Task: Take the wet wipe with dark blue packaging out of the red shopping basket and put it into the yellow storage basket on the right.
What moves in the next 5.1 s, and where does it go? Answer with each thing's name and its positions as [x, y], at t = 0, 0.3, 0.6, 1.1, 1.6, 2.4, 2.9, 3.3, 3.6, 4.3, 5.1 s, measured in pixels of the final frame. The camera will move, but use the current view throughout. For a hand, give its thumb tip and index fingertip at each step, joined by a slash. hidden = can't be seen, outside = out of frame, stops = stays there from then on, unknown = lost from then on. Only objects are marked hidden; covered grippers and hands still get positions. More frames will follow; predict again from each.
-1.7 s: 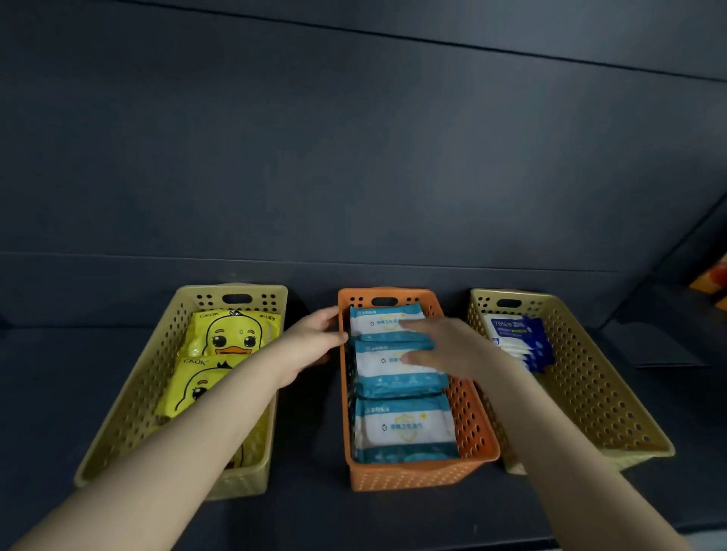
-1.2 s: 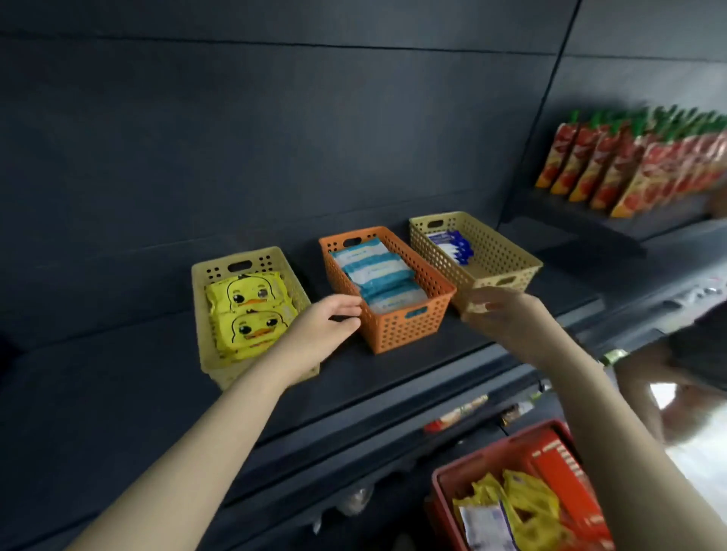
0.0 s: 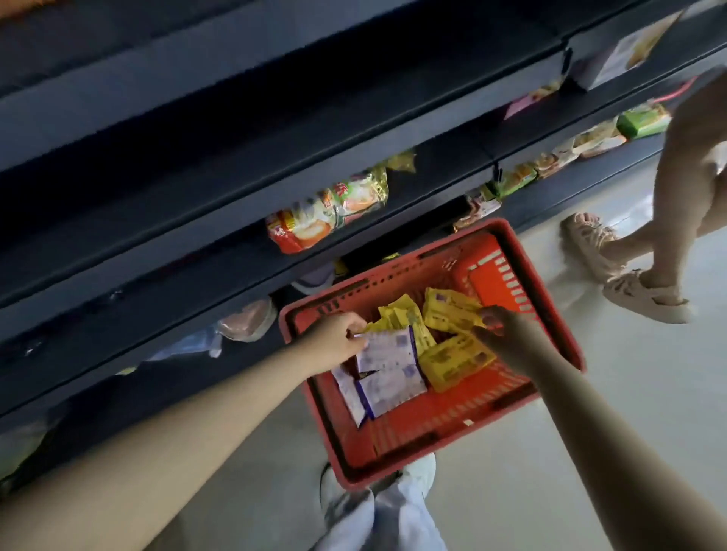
dark blue and white wet wipe pack: [385, 349] [386, 349] [383, 353] [382, 337] hidden hidden hidden hidden hidden outside outside
yellow duck wipe pack: [451, 310] [445, 312] [449, 315] [474, 299] hidden hidden hidden hidden outside hidden outside
left hand: [366, 340]/[365, 327] [387, 348]/[380, 329] [381, 349]/[376, 330] [385, 335]/[370, 323] unknown
right hand: [473, 332]/[479, 317] [450, 315]/[454, 292] [443, 317]/[451, 292] [468, 289]/[480, 272] unknown

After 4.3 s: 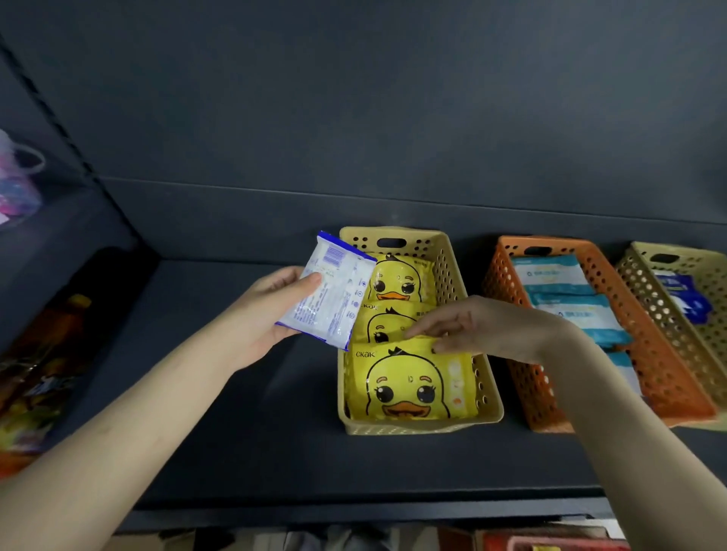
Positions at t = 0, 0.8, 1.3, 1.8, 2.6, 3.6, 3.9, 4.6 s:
dark blue and white wet wipe pack: [329, 291] [343, 299] [335, 300] [325, 292] [613, 285] [684, 345] [707, 351] [671, 349]
yellow duck wipe pack: [409, 384] [405, 390] [405, 390] [403, 391] [417, 399] stops
left hand: [320, 277]/[330, 280] [335, 286]/[342, 287] [326, 286]/[334, 288] [319, 279]/[327, 279] [615, 297]/[632, 266] [698, 322]/[663, 261] stops
right hand: [436, 349]/[406, 336] [405, 383]/[385, 347] [393, 389]/[370, 361] [385, 402]/[368, 368] [668, 291]/[685, 284] [709, 346]/[706, 343] [722, 361]/[711, 351] [694, 358]/[684, 358]

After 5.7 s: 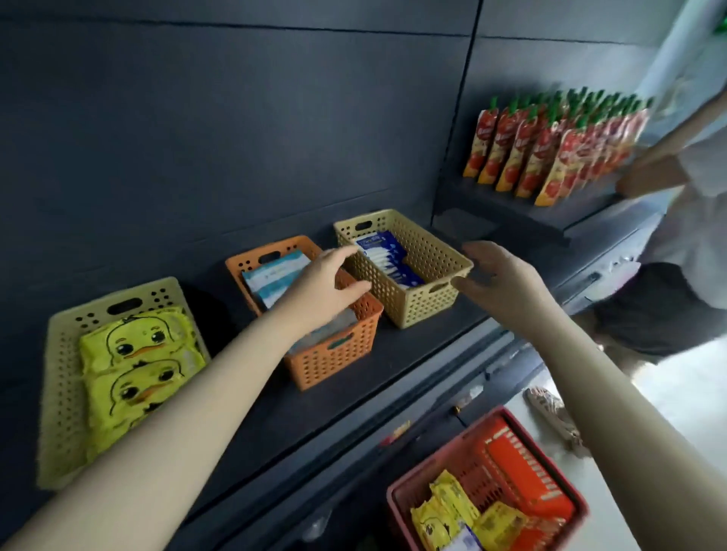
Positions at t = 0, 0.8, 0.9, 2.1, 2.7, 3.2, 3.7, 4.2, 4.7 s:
yellow duck wipe pack: [499, 526] [499, 526] [499, 526] [523, 486] [522, 389] [155, 456] [47, 362] [121, 311] [119, 319]
yellow duck wipe pack: [433, 525] [433, 525] [433, 525] [466, 491] [436, 435] [50, 544] outside outside outside
left hand: [370, 281]/[361, 242] [458, 550]/[451, 526] [461, 547]/[456, 530] [466, 481]/[452, 477] [386, 414]/[387, 414] [8, 513]/[75, 441] outside outside outside
right hand: [451, 280]/[461, 245] outside outside [537, 465]/[537, 460] [580, 393]/[537, 385] [160, 508]/[194, 391] [97, 366]/[128, 344] [158, 285]/[157, 282] [138, 299]/[150, 296]

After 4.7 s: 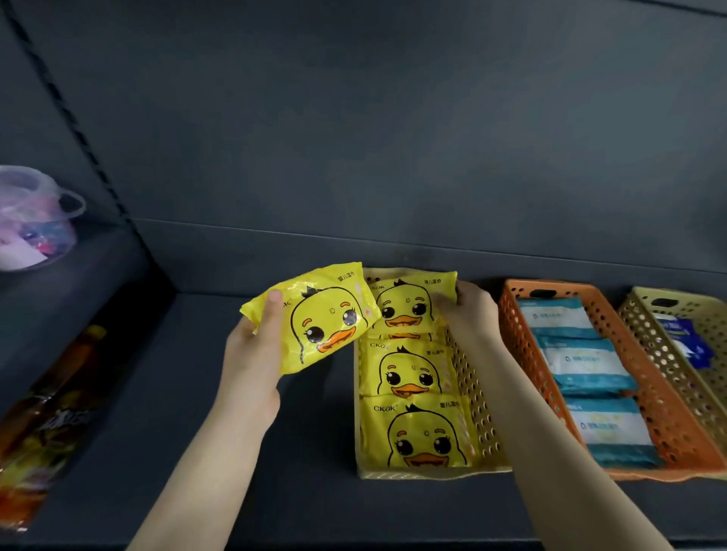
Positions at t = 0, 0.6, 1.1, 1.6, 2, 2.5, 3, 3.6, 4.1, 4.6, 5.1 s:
yellow duck wipe pack: [317, 316] [339, 321] [416, 356] [407, 366] stops
left hand: [275, 287]/[289, 293] [274, 281]/[305, 291] [373, 323]/[360, 297] [367, 335]/[352, 295] [638, 502]/[653, 489] outside outside outside outside outside outside
right hand: [433, 292]/[437, 290] [426, 286]/[418, 288] [434, 343]/[459, 324] [466, 383]/[481, 350] outside outside outside outside outside outside outside

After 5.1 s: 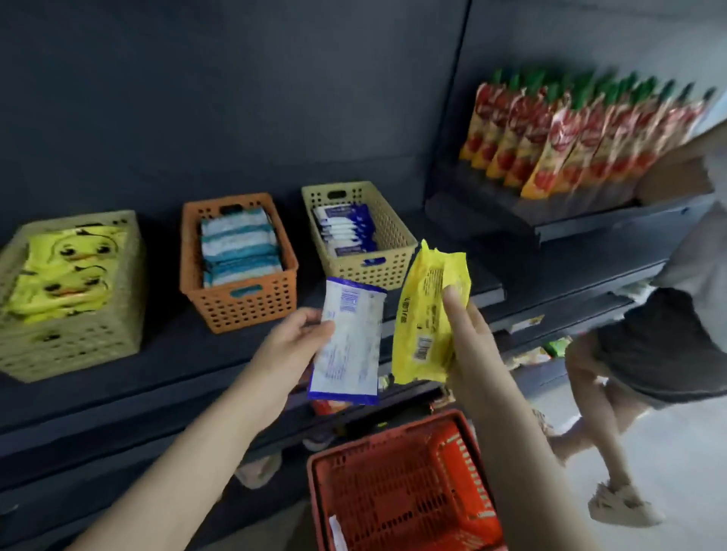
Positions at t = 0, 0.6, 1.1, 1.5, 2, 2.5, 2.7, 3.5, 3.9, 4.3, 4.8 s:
dark blue and white wet wipe pack: [349, 341] outside outside outside outside outside outside outside outside [282, 168] [345, 172]
yellow duck wipe pack: [431, 315] [91, 246] [55, 234] [50, 285] [61, 315] stops
left hand: [331, 324]/[337, 325] outside outside outside outside outside outside outside [52, 197]/[63, 183] [258, 197]/[259, 172] [329, 230]/[313, 192]
right hand: [439, 288]/[434, 288] [108, 200]/[83, 220] [55, 217]/[58, 225] [25, 271]/[28, 268] [40, 302]/[31, 297] [43, 291]/[46, 266] [46, 301]/[52, 269] [14, 244]/[40, 245] [132, 167]/[108, 193] [307, 195]/[317, 183] [356, 192]/[358, 192]

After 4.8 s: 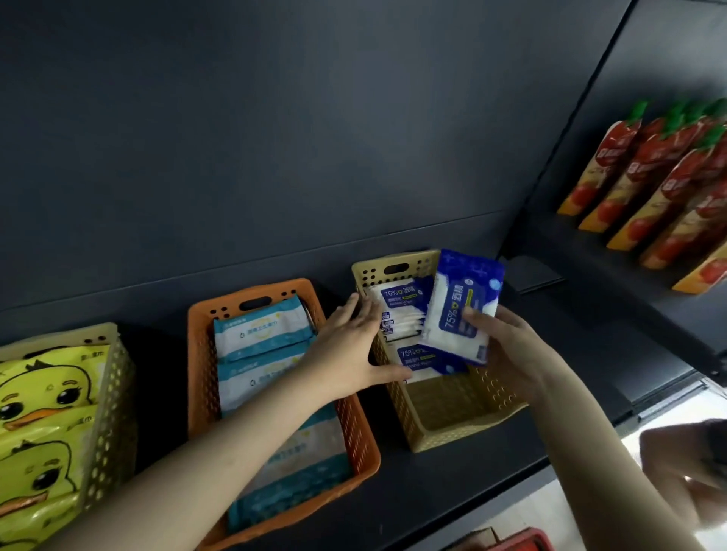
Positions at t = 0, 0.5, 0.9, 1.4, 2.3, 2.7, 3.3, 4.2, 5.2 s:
dark blue and white wet wipe pack: [462, 307] [432, 350] [424, 354] [419, 352] [422, 349] [426, 351] hidden hidden hidden
dark blue and white wet wipe pack: [402, 298] [402, 298] [402, 298] [402, 298] [402, 298] [404, 305] [425, 344] [429, 349] [429, 349]
left hand: [415, 369]/[380, 290] [412, 375]/[377, 295] [402, 371]/[380, 295] [394, 360]/[383, 297] [395, 357]/[382, 296] [393, 357]/[380, 296] [394, 358]/[381, 297] [372, 341]/[372, 285] outside
right hand: [461, 315]/[457, 305] [436, 355]/[438, 354] [440, 361]/[449, 364] [420, 359]/[422, 334] [420, 348]/[410, 323] [412, 319]/[402, 291] [424, 357]/[408, 333] [437, 337]/[427, 292] outside

